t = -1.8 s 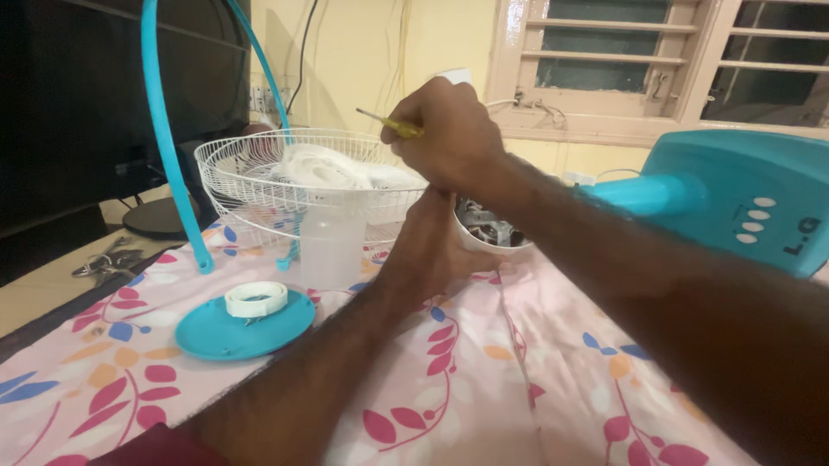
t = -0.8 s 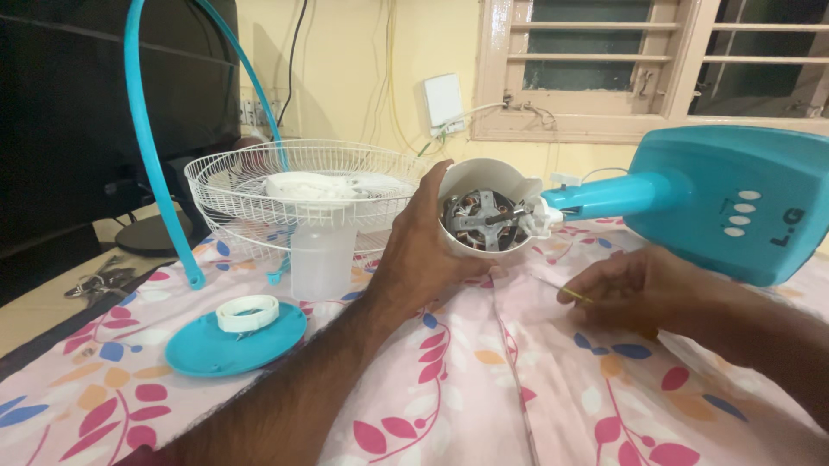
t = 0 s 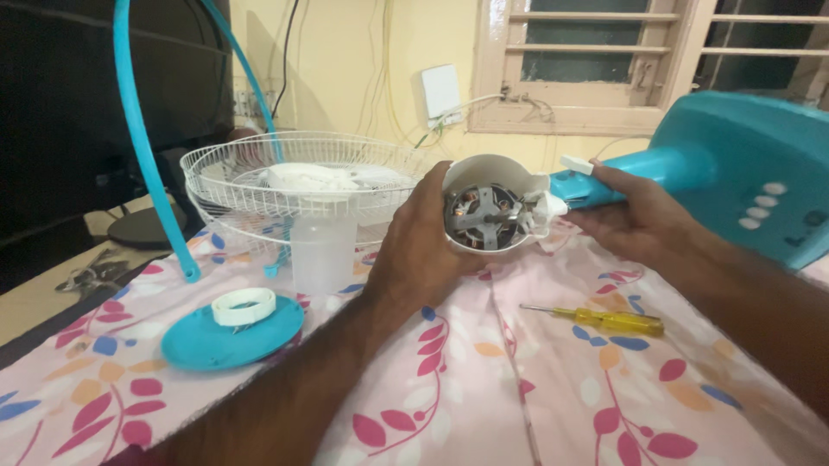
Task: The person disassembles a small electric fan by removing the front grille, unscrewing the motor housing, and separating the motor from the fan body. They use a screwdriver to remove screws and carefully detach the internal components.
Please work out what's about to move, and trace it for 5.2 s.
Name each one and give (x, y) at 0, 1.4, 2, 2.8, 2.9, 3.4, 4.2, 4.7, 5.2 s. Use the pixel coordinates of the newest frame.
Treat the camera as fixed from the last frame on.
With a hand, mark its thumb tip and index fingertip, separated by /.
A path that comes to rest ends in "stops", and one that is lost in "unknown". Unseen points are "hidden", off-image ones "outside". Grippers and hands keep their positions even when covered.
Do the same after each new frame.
white plastic motor cover: (490, 194) (515, 239) (521, 226) (535, 232) (535, 217) (519, 212) (517, 206) (509, 220) (494, 216)
teal fan body with motor: (658, 170) (689, 199) (691, 182) (693, 197) (696, 191) (702, 188) (704, 187) (690, 180) (712, 181)
left hand: (497, 259)/(448, 165) (438, 233)/(436, 212) (499, 233)/(484, 203) (465, 190)/(458, 224) (461, 184)/(461, 223) (492, 177)/(524, 213) (501, 177)/(515, 218) (510, 194)/(515, 219) (485, 186)/(497, 213)
right hand: (598, 168)/(585, 174) (636, 176)/(626, 199) (638, 185)/(613, 212) (590, 176)/(582, 188) (585, 172)/(590, 180) (588, 174)/(593, 176) (591, 170)/(606, 172) (590, 174)/(597, 189) (605, 169)/(607, 176)

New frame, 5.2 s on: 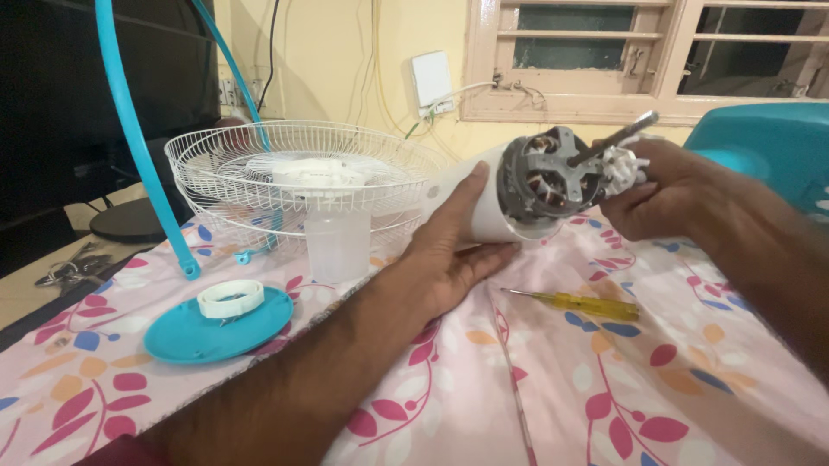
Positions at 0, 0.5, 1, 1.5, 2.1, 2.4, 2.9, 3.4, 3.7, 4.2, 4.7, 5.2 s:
white plastic motor cover: (486, 201) (489, 178) (483, 139) (422, 82) (436, 98) (404, 82) (242, 101) (267, 124) (250, 131) (264, 127) (272, 130) (261, 138)
teal fan body with motor: (706, 163) (736, 140) (751, 165) (651, 158) (627, 169) stops
left hand: (477, 170)/(490, 198) (462, 158)/(485, 190) (423, 133)/(473, 168) (344, 92)/(432, 121) (365, 103)/(424, 140) (333, 87)/(395, 120) (270, 76)/(239, 101) (254, 111)/(235, 99) (375, 139)/(379, 132) (270, 161)/(264, 100) (278, 146)/(276, 117) (461, 264)/(447, 227)
right hand: (598, 152)/(601, 159) (661, 121)/(670, 122) (704, 84)/(686, 91) (552, 154)/(558, 174) (532, 177)/(543, 194) (540, 193)/(538, 201) (539, 189)/(535, 205) (541, 192)/(536, 204) (542, 191)/(532, 202) (543, 191)/(538, 206) (541, 191)/(534, 203) (575, 193)/(561, 187)

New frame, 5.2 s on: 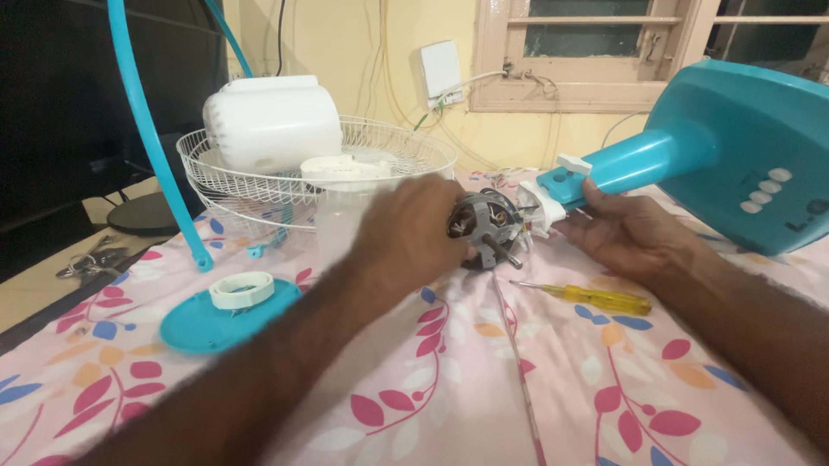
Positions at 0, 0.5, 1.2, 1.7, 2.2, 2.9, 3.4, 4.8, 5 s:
yellow-handled screwdriver: (587, 296) (587, 296) (587, 296) (587, 296) (587, 296) (587, 296) (584, 295) (593, 217) (604, 178)
teal fan body with motor: (645, 157) (654, 153) (660, 155) (651, 170) (653, 173) (643, 172) (639, 177) (644, 159) (647, 151)
left hand: (468, 255)/(454, 219) (477, 262)/(430, 216) (506, 263)/(456, 223) (515, 230)/(444, 169) (515, 241)/(464, 185) (512, 248)/(460, 180) (513, 246)/(459, 184) (531, 217)/(472, 174) (562, 183)/(487, 168)
right hand: (585, 184)/(572, 177) (589, 173)/(577, 176) (612, 174)/(601, 166) (608, 163)/(593, 175) (607, 165)/(592, 175) (599, 176)/(582, 209) (589, 312)/(574, 289) (579, 198)/(570, 206) (598, 167)/(575, 177)

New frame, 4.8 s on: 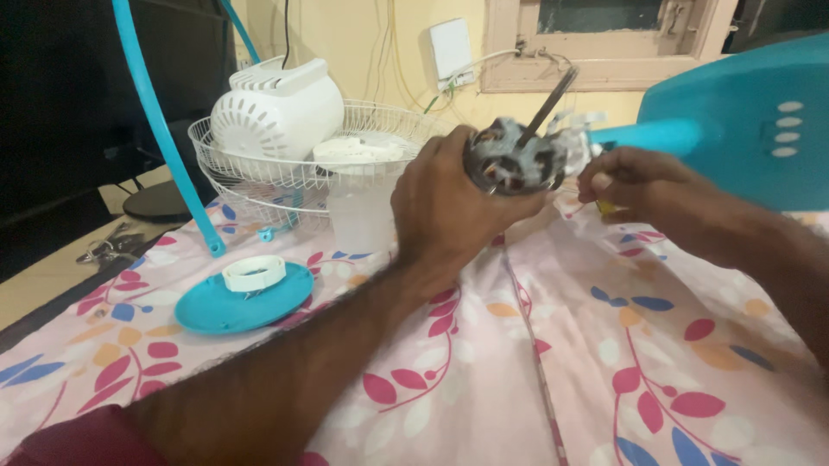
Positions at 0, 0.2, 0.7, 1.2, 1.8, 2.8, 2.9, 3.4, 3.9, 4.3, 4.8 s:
yellow-handled screwdriver: (606, 202) (617, 161) (652, 146) (630, 180) (620, 159) hidden hidden (666, 204) (684, 184) (668, 184) (654, 195)
teal fan body with motor: (661, 138) (663, 130) (695, 135) (668, 152) (647, 155) (691, 145) (691, 144) (695, 141) (722, 80) (706, 107) (702, 114)
left hand: (541, 202)/(480, 160) (573, 165)/(496, 153) (558, 106)/(560, 156) (505, 160)/(529, 209) (457, 159)/(496, 203) (556, 144)/(559, 214) (568, 150)/(564, 217) (557, 162)/(540, 210) (532, 190)/(530, 196) (503, 153)/(506, 192) (476, 142)/(499, 189)
right hand: (591, 182)/(583, 191) (611, 149)/(587, 161) (661, 124)/(642, 127) (630, 163)/(617, 167) (620, 162)/(618, 168) (678, 145)/(632, 164) (640, 152)/(614, 157) (639, 140)/(617, 158) (662, 115)/(652, 126) (631, 140)/(626, 152) (619, 140)/(618, 146)

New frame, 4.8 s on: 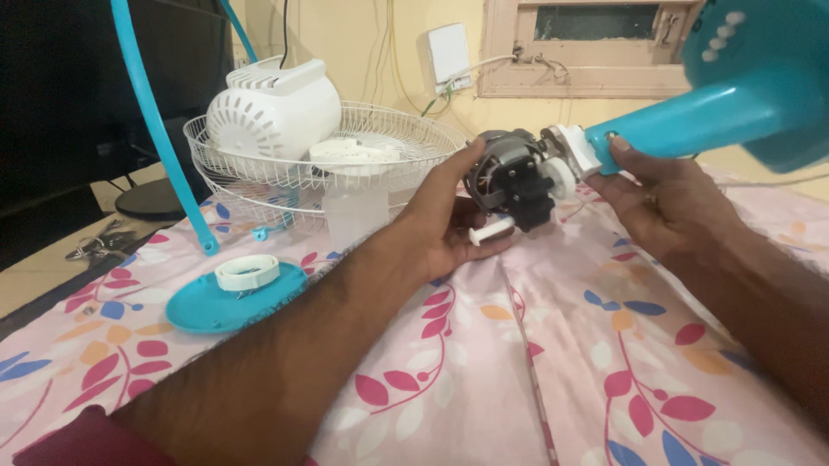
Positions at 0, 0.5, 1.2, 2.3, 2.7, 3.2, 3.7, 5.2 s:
yellow-handled screwdriver: (652, 198) (677, 157) hidden (665, 207) (680, 178) (701, 136) hidden (589, 188)
teal fan body with motor: (700, 119) (681, 112) (687, 151) (702, 147) (714, 108) (713, 77) (688, 168) (694, 174)
left hand: (476, 142)/(497, 189) (460, 154)/(500, 188) (473, 178)/(503, 197) (490, 172)/(514, 185) (463, 144)/(506, 182) (456, 137)/(493, 183) (475, 162)/(492, 187) (488, 178)/(483, 166)
right hand: (617, 143)/(616, 149) (599, 149)/(603, 147) (603, 172)/(606, 181) (631, 168)/(623, 163) (627, 150)/(632, 136) (619, 130)/(627, 114) (606, 172)/(598, 174) (585, 204)/(583, 191)

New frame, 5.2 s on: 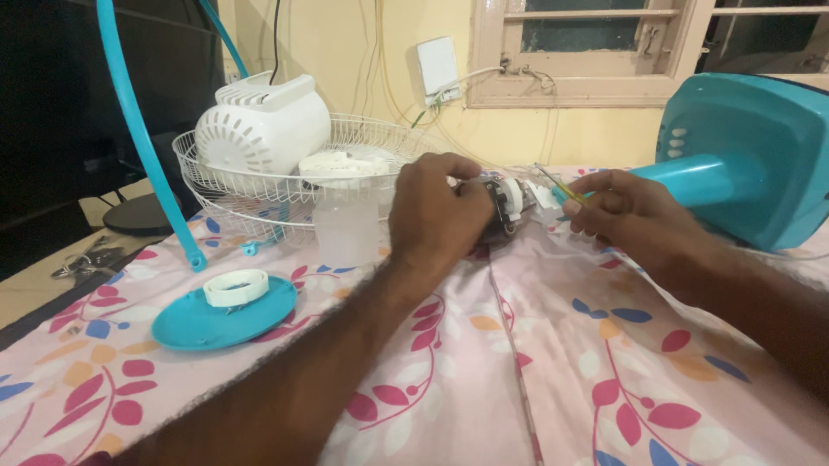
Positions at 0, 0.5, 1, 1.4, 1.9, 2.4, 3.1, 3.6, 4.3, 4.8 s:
yellow-handled screwdriver: (574, 195) (599, 188) (596, 193) (592, 191) (591, 191) (573, 198) (590, 203) (581, 194) (569, 198) (587, 204)
teal fan body with motor: (674, 181) (694, 170) (702, 173) stops
left hand: (475, 188)/(470, 176) (513, 244)/(499, 181) (500, 252)/(503, 191) stops

